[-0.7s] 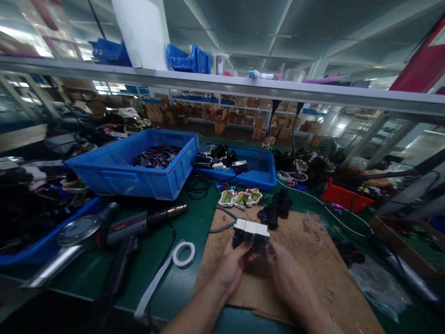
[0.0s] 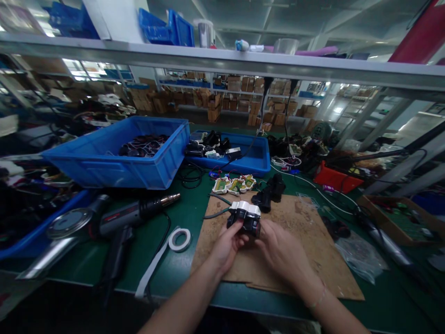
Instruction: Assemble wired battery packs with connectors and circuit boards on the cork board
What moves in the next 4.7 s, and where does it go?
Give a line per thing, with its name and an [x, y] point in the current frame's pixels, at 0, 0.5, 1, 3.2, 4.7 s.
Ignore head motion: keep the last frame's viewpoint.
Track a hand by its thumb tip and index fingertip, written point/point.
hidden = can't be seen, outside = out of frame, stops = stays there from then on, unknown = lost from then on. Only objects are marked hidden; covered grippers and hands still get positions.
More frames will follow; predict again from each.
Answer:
black and white plastic assembly: [244, 217] [249, 220] [247, 220] [237, 151] hidden
left hand: [244, 220]/[243, 221] [250, 225]/[245, 219] [246, 222]/[246, 222] [252, 152]/[248, 149] unknown
right hand: [258, 242]/[257, 223] [263, 234]/[257, 236] [260, 244]/[262, 231] [257, 237]/[259, 242] [283, 211]/[277, 200]

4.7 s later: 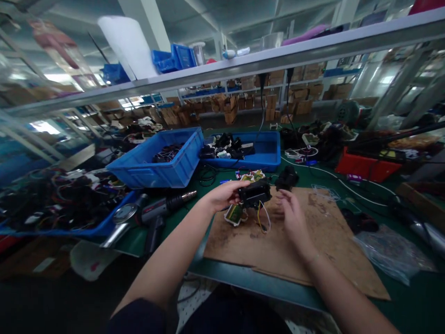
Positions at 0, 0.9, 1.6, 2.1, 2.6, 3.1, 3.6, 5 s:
black wired battery housing: hidden [268, 207] [262, 202] stops
green circuit board in white frame: hidden [236, 215] [237, 254] stops
blue battery pack: hidden [215, 187] [215, 187] [232, 195] [237, 191] [236, 191] hidden [208, 265]
small pink wired component: hidden [242, 202] [242, 202] [242, 202] [232, 203] hidden hidden [226, 205]
right hand: [283, 201]/[280, 191] [271, 203]/[278, 202] [268, 203]/[272, 198] [272, 202]/[271, 196] [274, 202]/[272, 197] [274, 202]/[273, 198] [274, 202]/[273, 198] [221, 268]/[207, 251]

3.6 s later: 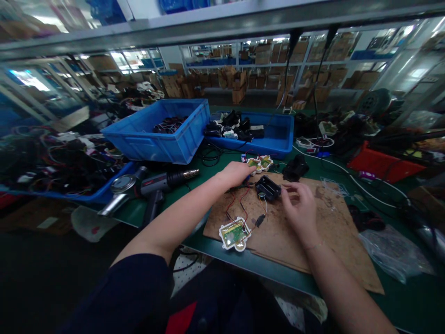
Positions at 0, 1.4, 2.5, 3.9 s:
blue battery pack: hidden [211, 245] [217, 233] [253, 229]
white tape roll: [195, 204] [195, 204] [196, 226] [227, 229]
left hand: [245, 175]/[253, 173] [205, 233]/[206, 225] [198, 235]/[200, 220] [219, 243]/[212, 223]
right hand: [285, 190]/[284, 185] [224, 249]/[211, 232] [215, 243]/[215, 220] [234, 230]/[259, 217]

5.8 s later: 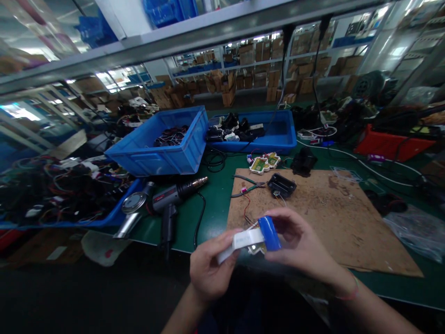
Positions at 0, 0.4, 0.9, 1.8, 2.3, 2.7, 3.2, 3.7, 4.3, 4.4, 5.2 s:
black wired battery housing: [282, 186] [282, 186] [282, 186] [282, 186] [282, 186] [282, 186] [282, 186] [282, 186] [279, 194] [277, 194] [276, 198]
blue battery pack: [269, 233] [255, 234] [236, 245] [248, 228] [228, 229] [220, 225] [244, 235] [300, 218] [297, 190] [288, 192] [275, 191]
white tape roll: [234, 247] [232, 238] [227, 244] [202, 208] stops
left hand: [234, 251]/[232, 240] [222, 249]/[235, 238] [210, 253]/[230, 240] [218, 214]/[219, 201] [231, 232]/[233, 220] [222, 236]/[224, 222] [249, 246]/[244, 230] [272, 206]/[274, 181] [284, 210]/[275, 173] [283, 208]/[271, 173] [270, 200]/[262, 174]
right hand: [265, 258]/[266, 217] [257, 249]/[248, 218] [242, 246]/[223, 234] [248, 250]/[245, 215] [247, 240]/[242, 228] [237, 226]/[236, 240] [254, 236]/[254, 224] [307, 225]/[300, 216] [303, 197]/[306, 190] [295, 198]/[297, 192] [277, 193]/[282, 190]

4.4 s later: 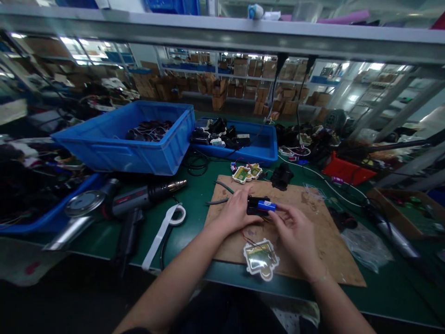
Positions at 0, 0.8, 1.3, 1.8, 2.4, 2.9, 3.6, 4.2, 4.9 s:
blue battery pack: [267, 205] [255, 203] [253, 202] stops
left hand: [261, 221]/[254, 185] [249, 211]/[244, 185] [248, 211]/[244, 184] [247, 212]/[244, 185] [248, 211]/[243, 193] [247, 211]/[242, 194] [247, 212]/[243, 194] [247, 212]/[243, 193] [231, 189]/[231, 184]
right hand: [273, 212]/[276, 206] [257, 205]/[261, 203] [253, 204]/[259, 202] [253, 205]/[258, 203] [253, 203]/[260, 202] [255, 202]/[259, 202] [254, 200]/[260, 199] [251, 202]/[254, 198] [282, 204]/[279, 197]

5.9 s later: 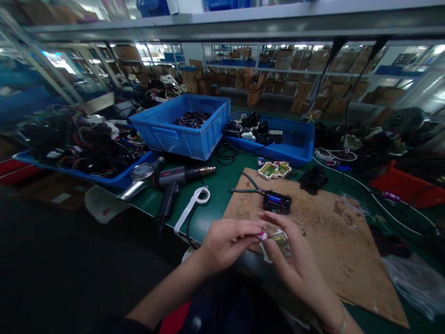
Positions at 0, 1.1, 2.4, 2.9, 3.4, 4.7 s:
white tape roll: [202, 195] [246, 228] [254, 233] [250, 240] [240, 220] [226, 203]
small pink wired component: [262, 236] [258, 224] [285, 228] [270, 236] [255, 229] [249, 204]
left hand: [256, 240]/[265, 231] [239, 229]/[244, 210] [250, 241]/[251, 228] [246, 249]/[251, 240] [241, 241]/[251, 233] [212, 217]/[213, 203]
right hand: [267, 242]/[265, 217] [254, 230]/[255, 218] [280, 234]/[280, 219] [270, 244]/[265, 229] [264, 241]/[252, 223] [249, 208]/[247, 203]

